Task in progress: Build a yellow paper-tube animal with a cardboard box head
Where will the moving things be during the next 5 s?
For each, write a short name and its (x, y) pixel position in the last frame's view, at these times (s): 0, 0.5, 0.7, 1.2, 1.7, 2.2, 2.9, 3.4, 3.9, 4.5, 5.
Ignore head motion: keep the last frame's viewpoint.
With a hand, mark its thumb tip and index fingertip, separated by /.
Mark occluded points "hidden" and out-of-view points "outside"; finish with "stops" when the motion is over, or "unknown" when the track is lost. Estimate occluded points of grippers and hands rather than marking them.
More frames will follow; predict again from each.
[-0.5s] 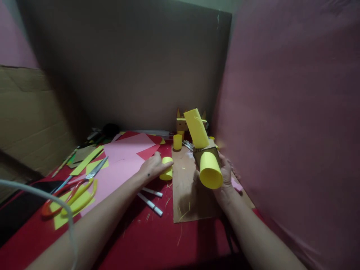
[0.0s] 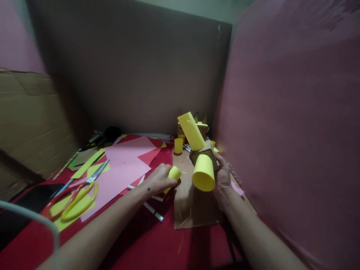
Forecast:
yellow tube animal with cardboard box head: (202, 155) (205, 157) (204, 161) (201, 163) (201, 163) (204, 161) (204, 162) (201, 166) stops
yellow paper tube: (173, 177) (164, 166) (160, 166) (159, 160) (160, 163) (162, 164) (160, 165) (160, 168) (160, 166) (158, 168) (158, 169)
left hand: (176, 181)/(173, 176) (172, 167)/(172, 164) (168, 166)/(170, 167) (173, 167)/(168, 163) (171, 162)/(167, 161) (163, 155)/(170, 160) (167, 169)/(169, 165) (168, 166)/(171, 167) (168, 160)/(175, 164) (166, 160)/(173, 164) (164, 158)/(172, 164)
right hand: (213, 152)/(206, 150) (216, 156)/(212, 152) (215, 159)/(212, 155) (212, 161)/(209, 156) (212, 161)/(209, 157) (214, 159)/(212, 154) (213, 160)/(211, 156) (211, 162)/(208, 156) unknown

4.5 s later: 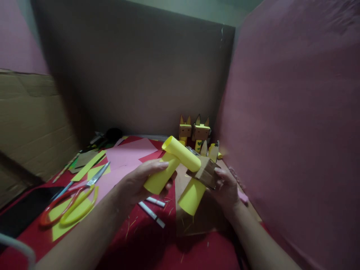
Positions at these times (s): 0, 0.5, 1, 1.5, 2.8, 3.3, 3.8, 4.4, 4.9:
yellow tube animal with cardboard box head: (204, 172) (205, 173) (205, 171) (206, 171) (216, 169) (214, 172) stops
yellow paper tube: (161, 174) (161, 175) (163, 174) (166, 169) (176, 168) (172, 174) (170, 176) stops
left hand: (169, 164)/(176, 168) (166, 162)/(175, 168) (165, 160)/(175, 169) (165, 165)/(174, 171) (188, 181)/(187, 175) (187, 179)/(189, 168) (166, 162)/(175, 149) (185, 173)/(190, 155) (182, 173)/(191, 155)
right hand: (214, 169)/(208, 162) (215, 169)/(207, 160) (215, 168)/(208, 157) (217, 168)/(212, 157) (225, 173)/(226, 152) (219, 175)/(223, 154) (217, 175)/(220, 153) stops

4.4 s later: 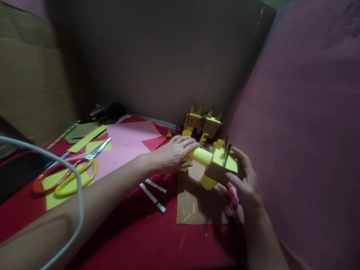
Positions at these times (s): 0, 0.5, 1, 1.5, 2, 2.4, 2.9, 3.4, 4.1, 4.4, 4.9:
left hand: (191, 164)/(199, 146) (188, 163)/(200, 146) (187, 162)/(200, 147) (187, 167)/(202, 145) (188, 169)/(202, 147) (187, 169)/(202, 147) (185, 151)/(187, 130) (192, 151)/(195, 143) (192, 152)/(192, 147) (192, 152)/(192, 147) (173, 138)/(175, 131)

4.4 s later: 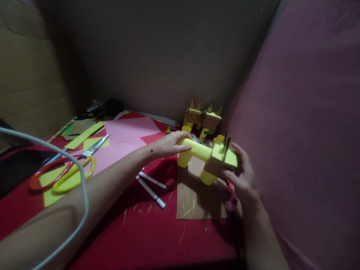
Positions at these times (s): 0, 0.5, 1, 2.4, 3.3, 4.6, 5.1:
yellow tube animal with cardboard box head: (220, 161) (221, 161) (232, 157) (230, 158) (227, 155) (227, 157) (222, 162)
yellow paper tube: (184, 157) (186, 156) (190, 145) (253, 138) (196, 139) (193, 143) (243, 146)
left hand: (191, 148)/(192, 143) (171, 134)/(174, 126) (185, 138)/(188, 137) (189, 141)/(185, 145) (184, 134)/(182, 139) (187, 123)/(191, 131) (193, 139)/(192, 141)
right hand: (220, 169)/(232, 146) (221, 168)/(233, 146) (241, 159)/(235, 152) (233, 159)/(219, 156) (238, 160)/(233, 155) (239, 160)/(228, 153) (223, 165)/(208, 158)

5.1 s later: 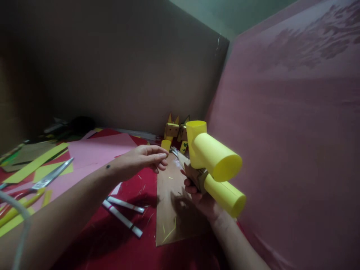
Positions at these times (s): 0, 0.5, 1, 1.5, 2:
yellow tube animal with cardboard box head: (199, 174) (198, 176) (199, 178) (202, 173) (207, 167)
yellow paper tube: (217, 156) (206, 158) (199, 158) (191, 157) (165, 163)
left hand: (169, 155)/(169, 157) (170, 159)/(169, 161) (171, 160)/(169, 164) (170, 163)/(168, 164) (154, 154)/(152, 156)
right hand: (200, 177)/(187, 172) (202, 176)/(191, 172) (204, 178)/(189, 175) (205, 176)/(193, 176) (215, 171)/(213, 163)

